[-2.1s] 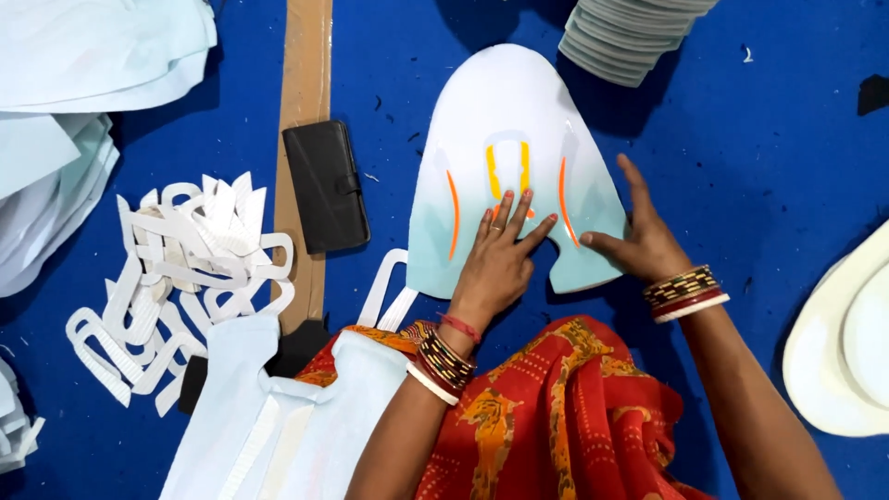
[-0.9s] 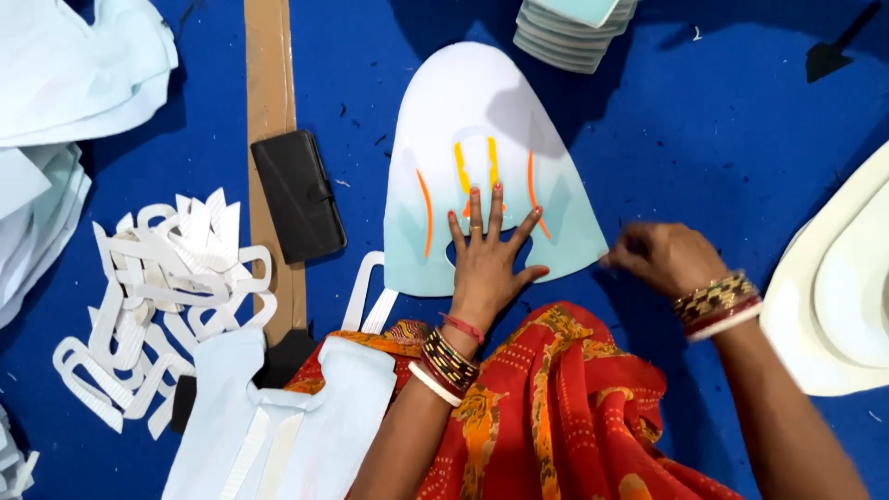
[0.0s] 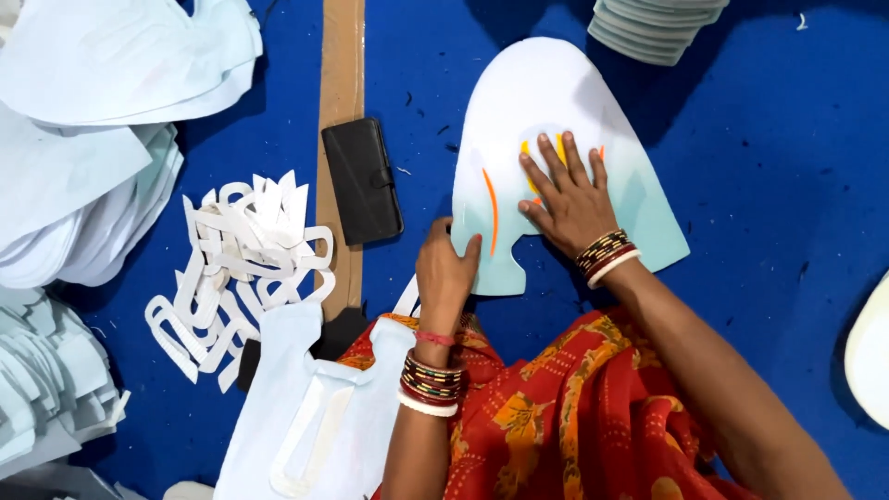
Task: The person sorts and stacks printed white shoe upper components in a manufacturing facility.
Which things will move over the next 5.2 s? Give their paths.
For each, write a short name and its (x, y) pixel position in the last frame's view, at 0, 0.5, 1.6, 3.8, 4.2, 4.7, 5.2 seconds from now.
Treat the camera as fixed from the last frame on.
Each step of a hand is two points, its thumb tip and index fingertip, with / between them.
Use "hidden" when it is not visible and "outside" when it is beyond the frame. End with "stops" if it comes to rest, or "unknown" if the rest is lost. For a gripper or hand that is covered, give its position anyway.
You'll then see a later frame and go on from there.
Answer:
printed white and teal shoe upper: (317, 424) (317, 424) (317, 424) (317, 424) (317, 424) (317, 424) (314, 448)
plain cream foam lining piece: hidden hidden hidden hidden (584, 218) (546, 187) (437, 263)
left hand: (479, 237)/(453, 222) (439, 286)/(426, 290) (505, 203)/(462, 156) (654, 252)/(557, 88) (469, 199)/(458, 174) (477, 221)/(456, 198) (325, 430)/(281, 420)
right hand: (520, 204)/(523, 157) (519, 204)/(522, 155) (499, 209)/(495, 161) unknown

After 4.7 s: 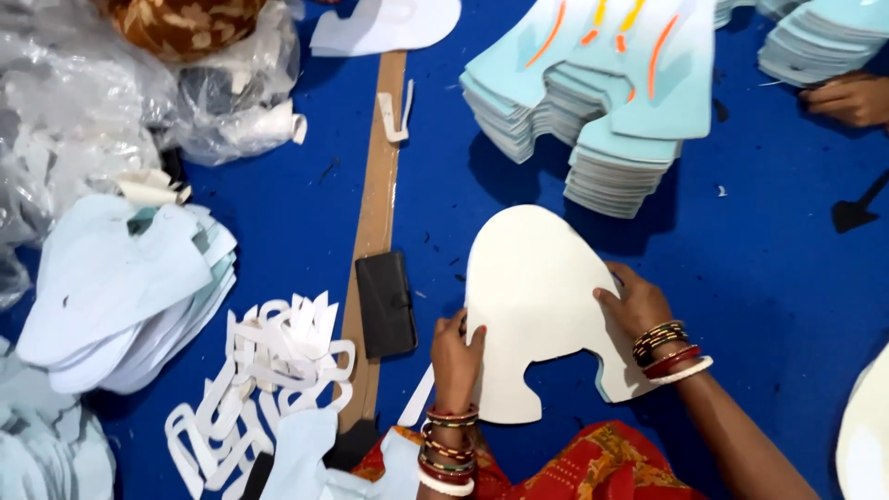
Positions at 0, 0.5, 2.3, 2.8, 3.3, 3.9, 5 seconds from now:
printed white and teal shoe upper: (333, 469) outside (322, 368) (303, 250) (202, 344) outside (334, 442)
plain cream foam lining piece: (542, 299) (465, 340) stops
left hand: (483, 329)/(465, 308) outside outside unknown
right hand: (597, 289)/(608, 263) (517, 324)/(513, 298) (319, 275)/(321, 276) (232, 69)/(247, 64) outside/(122, 452) (434, 413)/(419, 383) unknown

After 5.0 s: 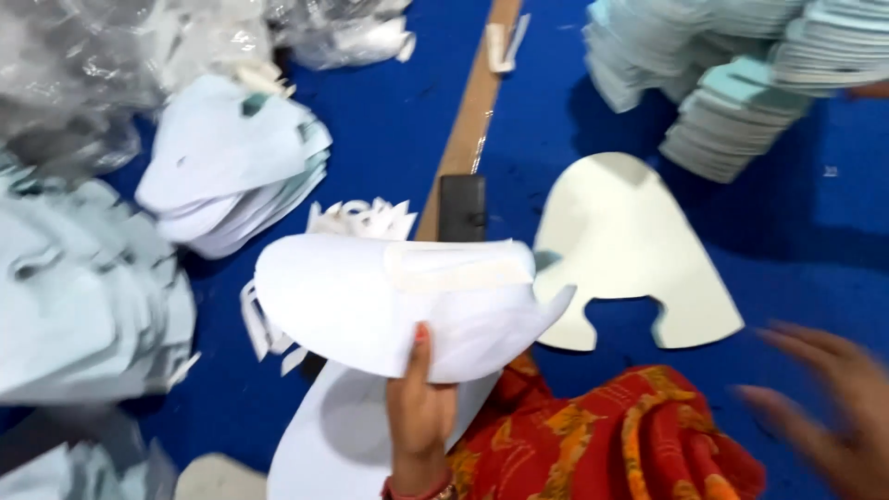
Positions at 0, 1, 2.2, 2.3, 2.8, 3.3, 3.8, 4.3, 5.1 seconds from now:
printed white and teal shoe upper: (410, 303) (620, 251) (633, 239) (621, 233) (607, 266) (604, 265) stops
left hand: (429, 339)/(424, 306) (569, 269)/(557, 256) (560, 270)/(549, 240) (559, 274)/(559, 263) (564, 281)/(551, 265) stops

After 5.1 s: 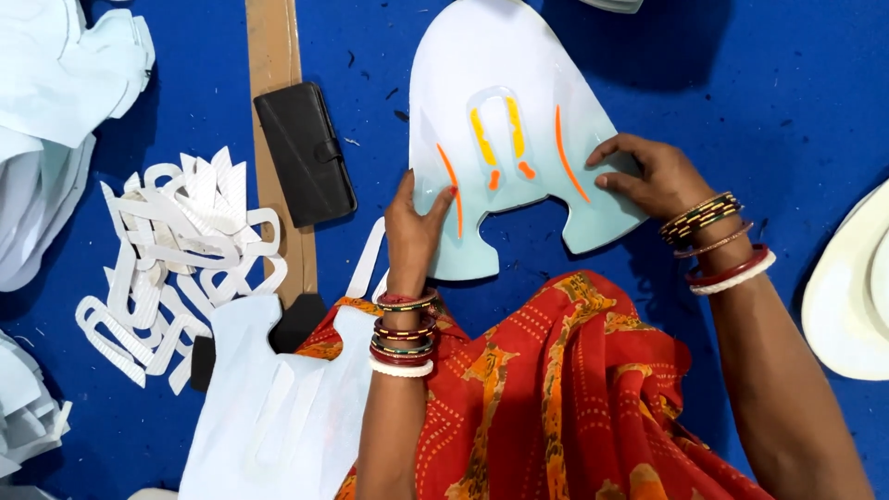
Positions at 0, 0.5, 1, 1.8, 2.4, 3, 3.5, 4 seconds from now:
left hand: (453, 190)/(433, 170) (453, 193)/(433, 174) (455, 194)/(429, 174) (455, 255)/(444, 241) (447, 241)/(428, 227) (480, 167)/(436, 127) (496, 164)/(432, 122) (503, 158)/(432, 107)
right hand: (596, 184)/(593, 159) (590, 193)/(602, 172) (519, 208)/(522, 149) (471, 223)/(469, 139) (472, 220)/(468, 138) (477, 153)/(471, 102) (482, 23)/outside (434, 163)/(408, 114)

